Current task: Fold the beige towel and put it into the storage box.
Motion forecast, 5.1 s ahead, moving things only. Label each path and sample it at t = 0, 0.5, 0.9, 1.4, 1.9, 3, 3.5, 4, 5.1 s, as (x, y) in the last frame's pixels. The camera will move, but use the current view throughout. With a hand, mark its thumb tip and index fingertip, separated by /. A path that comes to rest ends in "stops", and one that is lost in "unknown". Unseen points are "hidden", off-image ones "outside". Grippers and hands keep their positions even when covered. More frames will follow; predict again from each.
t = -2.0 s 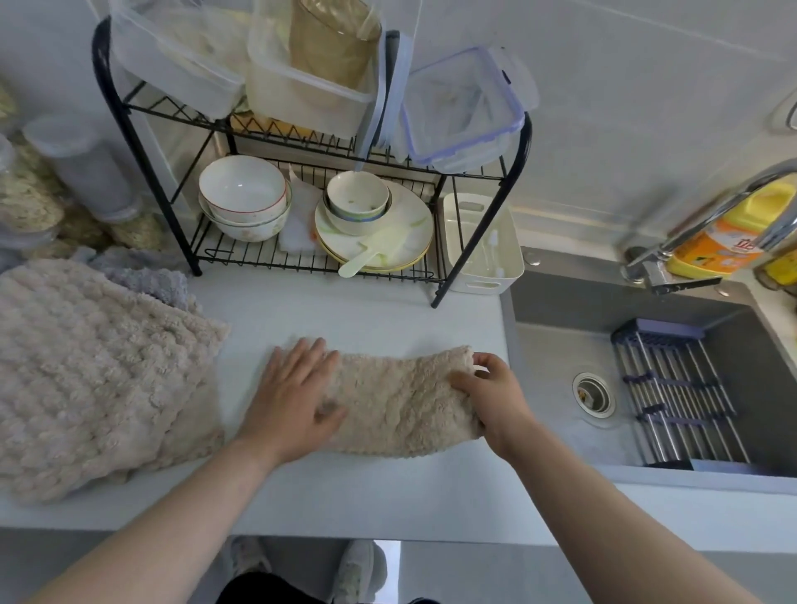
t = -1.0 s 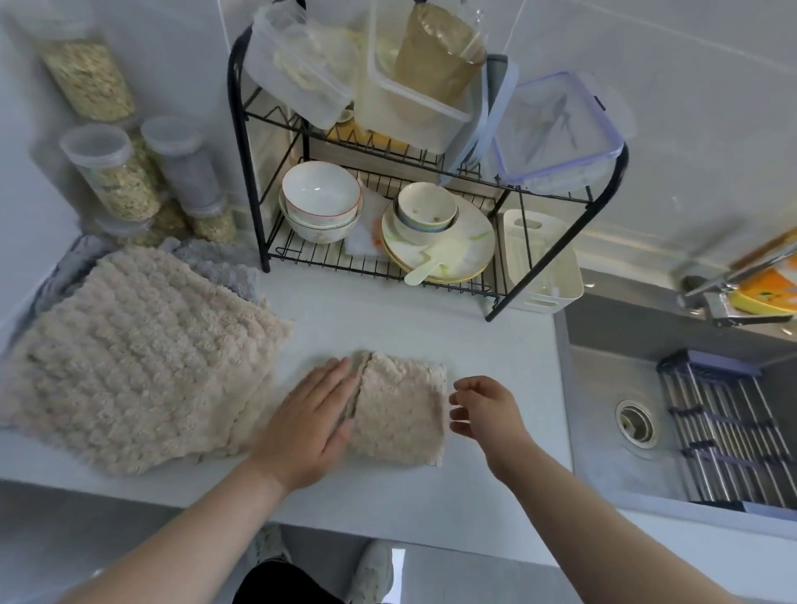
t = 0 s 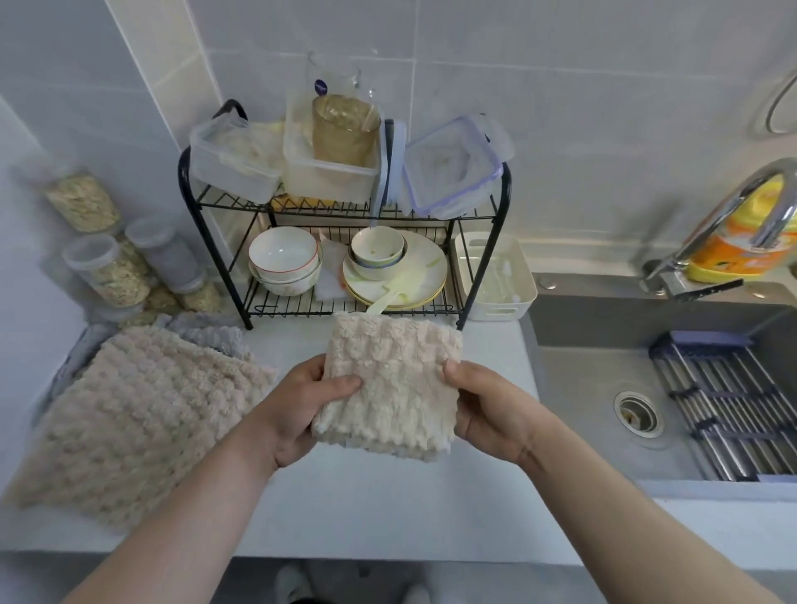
beige textured towel: (391, 384) (342, 379) (326, 375) (749, 538) hidden hidden outside outside outside
left hand: (365, 389)/(373, 369) (300, 387)/(311, 361) (310, 380)/(314, 336) (649, 517)/(665, 395) unknown
right hand: (428, 374)/(406, 368) (392, 404)/(367, 365) (364, 386)/(390, 353) (777, 564)/outside unknown

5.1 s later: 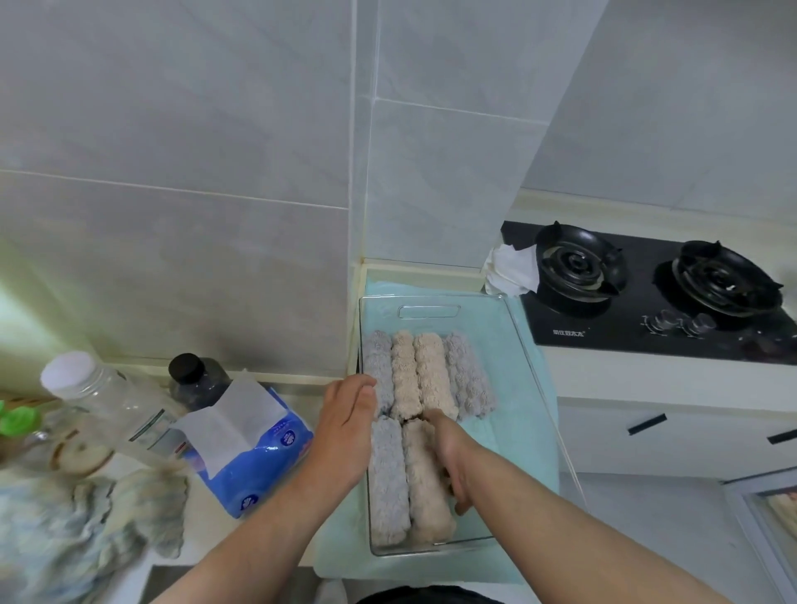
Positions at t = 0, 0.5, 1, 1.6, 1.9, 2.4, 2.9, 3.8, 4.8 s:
beige textured towel: (426, 479) (458, 480) (458, 480) hidden hidden hidden hidden hidden hidden
left hand: (363, 385)/(379, 379) (306, 393)/(343, 390) outside unknown
right hand: (431, 413)/(419, 446) (465, 338)/(454, 356) outside unknown

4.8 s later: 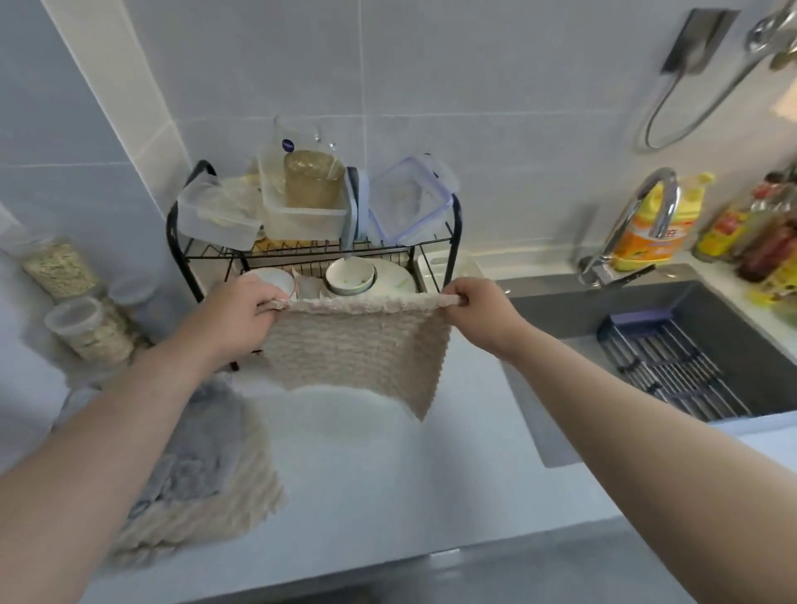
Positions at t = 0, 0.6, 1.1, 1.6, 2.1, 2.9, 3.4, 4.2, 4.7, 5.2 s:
beige textured towel: (359, 349) (405, 428) (393, 447) (394, 447) (401, 466) (406, 480) (422, 454) (384, 445) (404, 440) (416, 436)
left hand: (278, 311)/(288, 312) (349, 484)/(331, 501) (362, 456)/(355, 431) (331, 374)/(332, 374) (326, 468)/(333, 466) (364, 492)/(356, 453) (425, 480)/(385, 414) (362, 477)/(342, 430) (391, 444)/(376, 400) (404, 426)/(370, 390)
right hand: (447, 310)/(446, 314) (471, 479)/(487, 488) (437, 455)/(434, 424) (443, 370)/(441, 369) (472, 447)/(466, 448) (480, 455)/(489, 458) (477, 436)/(478, 436) (374, 429)/(376, 413) (451, 437)/(448, 444) (440, 442)/(427, 432)

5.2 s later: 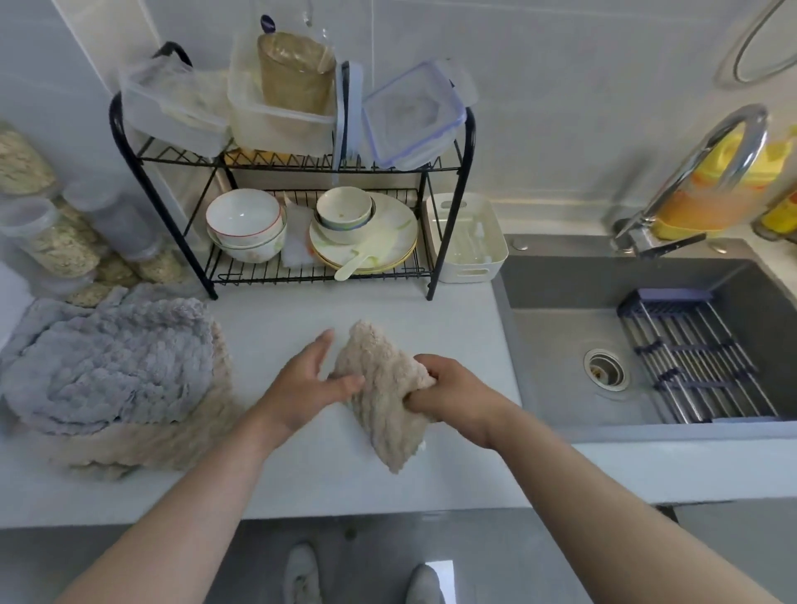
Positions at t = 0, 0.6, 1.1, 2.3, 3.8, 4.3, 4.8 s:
beige textured towel: (385, 394) (339, 357) (281, 339) (566, 334) outside outside outside
left hand: (371, 382)/(345, 337) (310, 352)/(330, 334) (233, 343)/(250, 308) (512, 330)/(537, 286) outside outside outside
right hand: (410, 404)/(398, 392) (393, 314)/(360, 313) (320, 352)/(306, 312) (614, 377)/(628, 341) outside outside outside

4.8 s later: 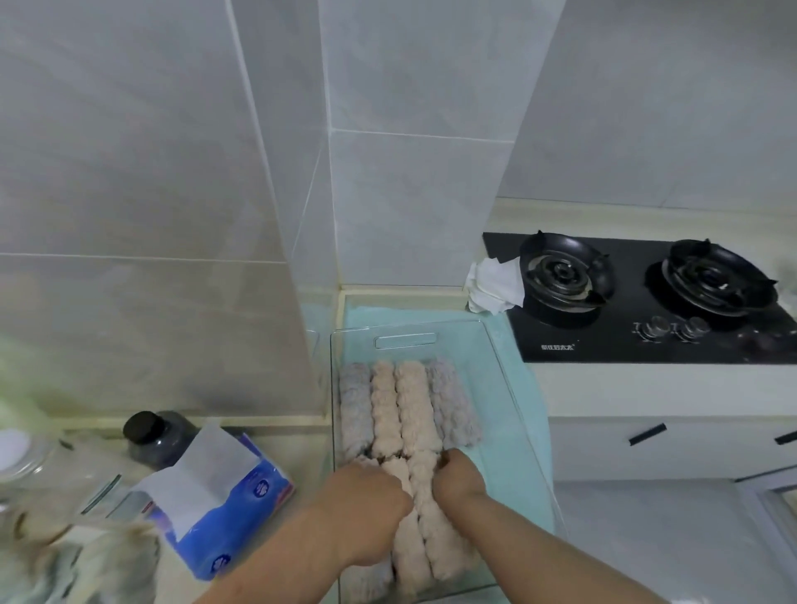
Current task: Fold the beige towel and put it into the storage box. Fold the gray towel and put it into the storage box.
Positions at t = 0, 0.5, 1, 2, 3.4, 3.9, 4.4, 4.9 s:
left hand: (386, 507)/(391, 506) (374, 522)/(395, 515) (371, 529)/(400, 512) (341, 458)/(363, 467) unknown
right hand: (441, 473)/(431, 473) (443, 447)/(430, 495) (454, 445)/(443, 489) (451, 435)/(461, 463) unknown

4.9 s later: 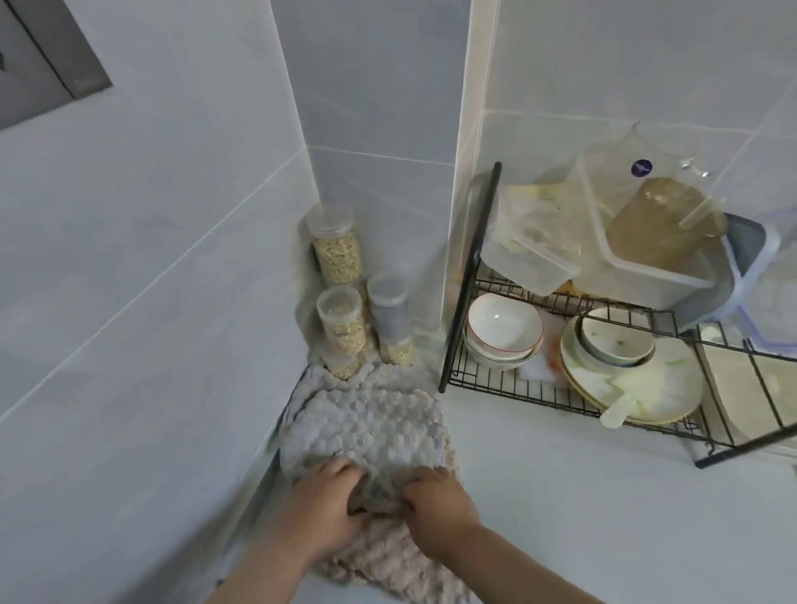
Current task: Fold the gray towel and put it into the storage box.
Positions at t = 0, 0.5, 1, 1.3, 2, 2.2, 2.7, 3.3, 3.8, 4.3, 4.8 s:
gray textured towel: (365, 438) (371, 411) (573, 467) (746, 491) outside outside (620, 583) outside outside outside (615, 597)
left hand: (378, 512)/(369, 471) (307, 418)/(316, 415) (441, 389)/(451, 382) (589, 393)/(615, 379) outside (533, 482)/(536, 478) (518, 458)/(533, 457) outside outside/(619, 570) outside/(621, 526) outside/(521, 530)
right hand: (410, 503)/(405, 503) (427, 374)/(409, 370) (724, 400)/(706, 384) outside outside (734, 554)/(721, 549) (729, 504)/(730, 500) outside outside outside (624, 584)/(625, 578)

